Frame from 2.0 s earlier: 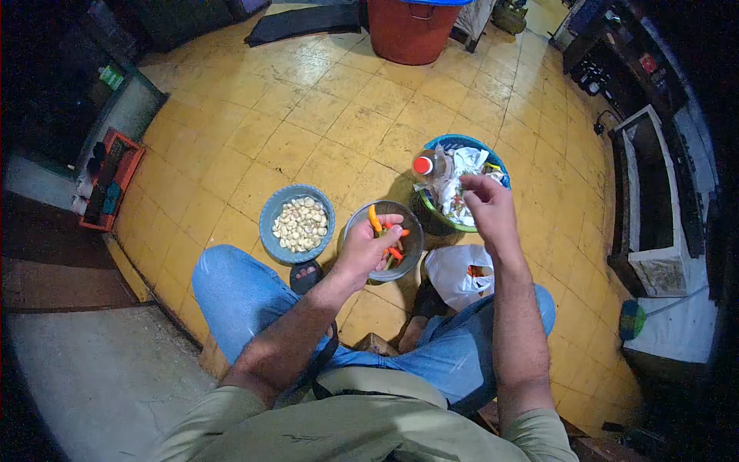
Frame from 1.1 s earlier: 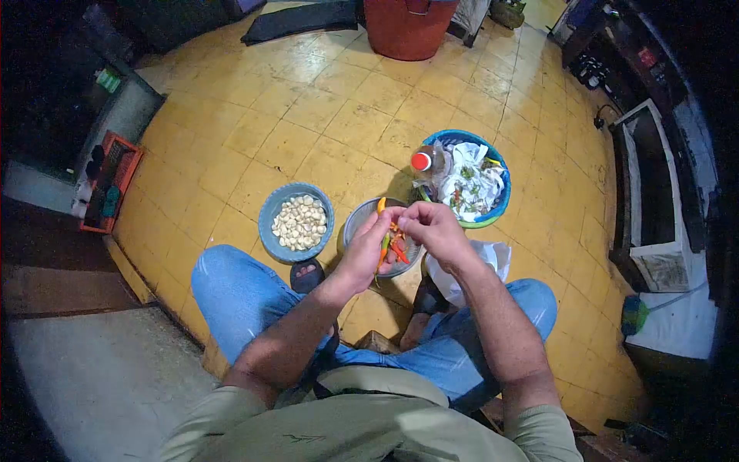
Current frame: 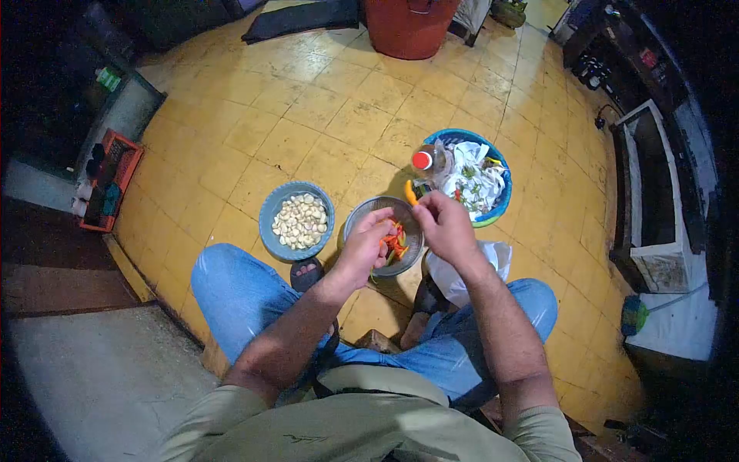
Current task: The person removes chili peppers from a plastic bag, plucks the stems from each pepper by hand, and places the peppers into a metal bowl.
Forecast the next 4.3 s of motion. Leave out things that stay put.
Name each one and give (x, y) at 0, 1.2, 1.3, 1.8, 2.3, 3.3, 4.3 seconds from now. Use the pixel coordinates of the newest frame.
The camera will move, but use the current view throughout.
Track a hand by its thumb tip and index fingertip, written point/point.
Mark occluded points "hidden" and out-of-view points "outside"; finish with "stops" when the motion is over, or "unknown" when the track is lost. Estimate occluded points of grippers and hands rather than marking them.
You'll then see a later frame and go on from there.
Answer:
small handful of chili peppers: (388, 241) (380, 248) (381, 249) (386, 246) (400, 228) (376, 227) hidden
yellow-orange chili pepper: (410, 193) (398, 216) hidden hidden hidden hidden hidden
left hand: (389, 223)/(391, 211) (386, 215)/(397, 223) (379, 211)/(394, 219) (387, 212)/(398, 208) (402, 223)/(408, 220) (379, 206)/(396, 203) (380, 197)/(362, 191)
right hand: (415, 209)/(421, 210) (461, 197)/(458, 189) (474, 190)/(472, 178) (401, 227)/(403, 225) (452, 192)/(452, 189) (391, 234)/(393, 232) (471, 181)/(469, 175)

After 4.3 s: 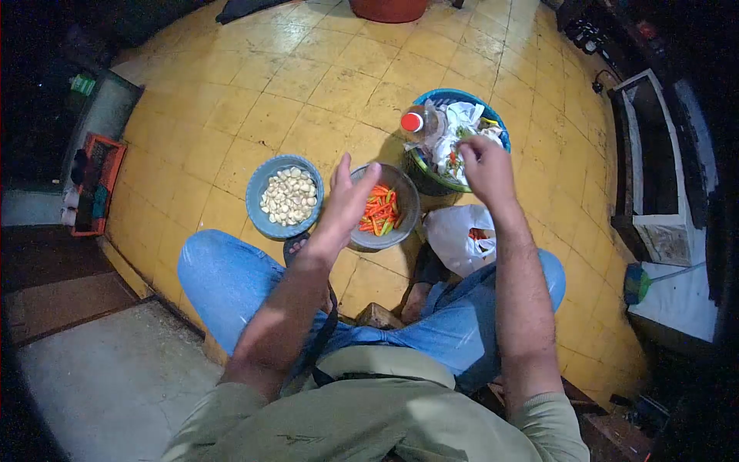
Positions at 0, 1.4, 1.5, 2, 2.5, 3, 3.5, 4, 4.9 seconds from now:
white plastic bag: (461, 237) (461, 237) (461, 237) (461, 237) (461, 237) (461, 237) (461, 237) (479, 232) (471, 233)
light green chili pepper: hidden (387, 197) (387, 195) (400, 191) hidden hidden hidden hidden hidden
left hand: (368, 164)/(349, 160) (361, 204)/(356, 179) (378, 207)/(376, 183) (396, 201)/(392, 191) (387, 197)/(376, 184) (382, 207)/(378, 183) (470, 267)/(485, 244) (452, 228)/(445, 226) (455, 237)/(456, 231)
right hand: (468, 143)/(465, 136) (405, 190)/(411, 194) (406, 194)/(412, 194) (407, 187)/(414, 188) (486, 143)/(487, 131) (380, 406)/(366, 389) (527, 228)/(519, 228) (496, 269)/(495, 266) (453, 247)/(456, 241)

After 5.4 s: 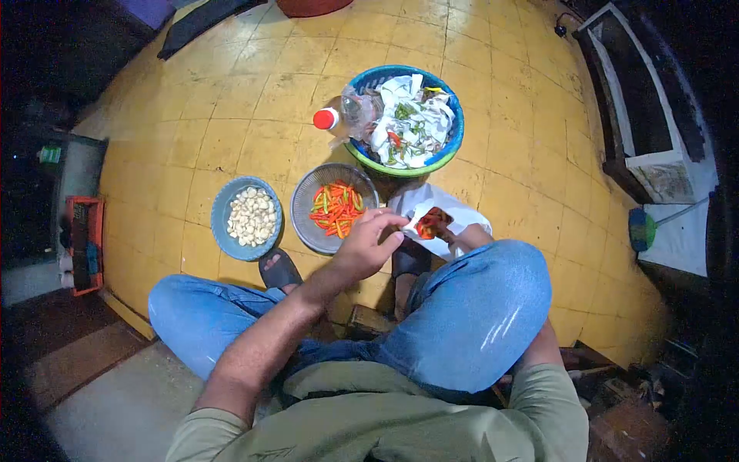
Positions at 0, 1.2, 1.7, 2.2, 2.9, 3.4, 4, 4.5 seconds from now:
white plastic bag: (439, 217) (353, 255) stops
handful of red and orange chili peppers: (434, 224) (304, 252) (282, 218) (303, 213) (305, 224) (288, 222) (293, 210) (308, 224)
left hand: (400, 238)/(400, 224) (292, 206)/(342, 211) (270, 187)/(302, 175) (281, 188)/(309, 174) (288, 193)/(308, 197) (297, 199)/(305, 197) (304, 194)/(308, 182) (321, 204)/(331, 195)
right hand: (441, 235)/(447, 230) (306, 268)/(286, 238) (301, 215)/(277, 183) (320, 207)/(321, 192) (335, 171)/(339, 169) (317, 178)/(323, 177) (396, 101)/(393, 107) (312, 169)/(314, 168)

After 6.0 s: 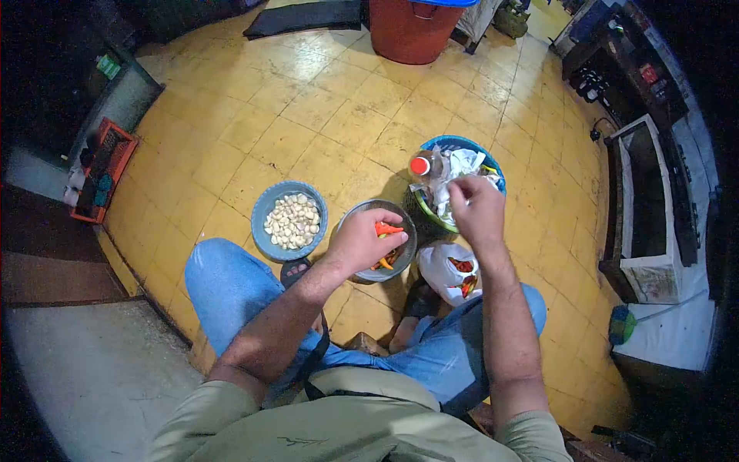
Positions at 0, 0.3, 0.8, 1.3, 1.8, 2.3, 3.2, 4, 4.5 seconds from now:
left hand: (402, 238)/(394, 222) (406, 236)/(398, 218) (406, 225)/(403, 217) (404, 237)/(403, 229) (400, 227)/(395, 210) (384, 202)/(392, 203) (390, 209)/(396, 213) (384, 213)/(390, 218) (363, 204)/(380, 208)
right hand: (449, 186)/(456, 184) (460, 185)/(465, 175) (426, 202)/(424, 202) (411, 219)/(414, 214) (470, 182)/(469, 174) (387, 234)/(396, 225) (435, 194)/(438, 193) (462, 178)/(474, 197) (379, 244)/(390, 238)

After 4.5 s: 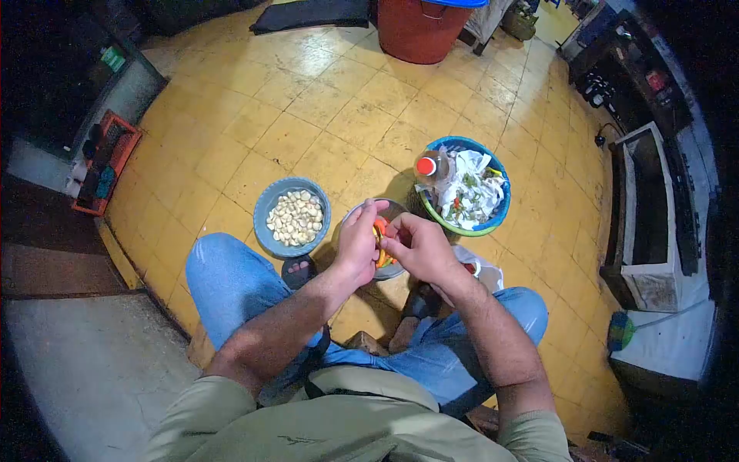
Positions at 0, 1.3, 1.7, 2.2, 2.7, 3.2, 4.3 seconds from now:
handful of red and orange chili peppers: (380, 237) (393, 249) (388, 245) (385, 242) (389, 241) (384, 238) (388, 247)
left hand: (368, 203)/(385, 207) (408, 232)/(407, 236) (404, 229)/(403, 224) (373, 204)/(396, 212) (377, 203)/(402, 212) (396, 210)/(394, 209) (398, 208)/(405, 223)
right hand: (383, 244)/(394, 238) (412, 219)/(418, 215) (484, 179)/(484, 167) (406, 231)/(407, 222) (410, 222)/(407, 216) (418, 219)/(419, 214) (409, 225)/(410, 212)

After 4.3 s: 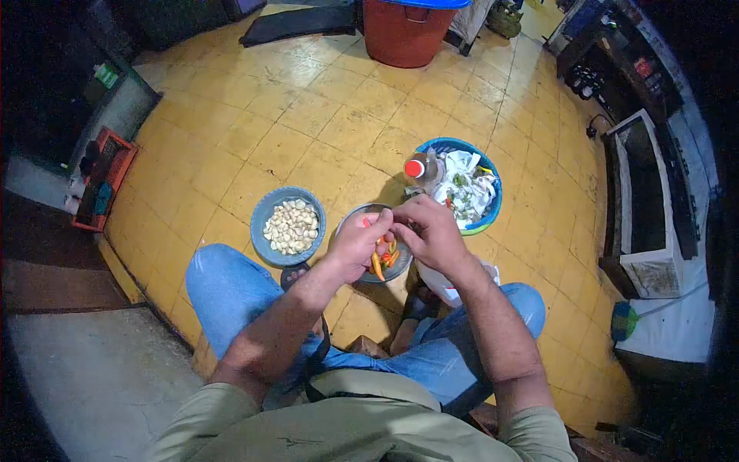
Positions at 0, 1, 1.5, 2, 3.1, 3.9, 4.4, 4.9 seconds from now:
handful of red and orange chili peppers: (380, 249) (380, 246) (378, 245) (373, 237) (370, 240) (385, 242) (379, 233) (380, 235)
left hand: (387, 211)/(395, 226) (368, 200)/(394, 206) (393, 222)/(393, 230) (390, 215)/(381, 227) (355, 201)/(381, 209) (381, 211)/(394, 218) (400, 234)/(397, 222) (398, 240)/(397, 227)
right hand: (399, 227)/(399, 214) (383, 236)/(388, 231) (410, 245)/(408, 233) (405, 231)/(406, 219) (383, 235)/(398, 231) (408, 223)/(409, 216) (409, 216)/(414, 215) (481, 173)/(478, 169)

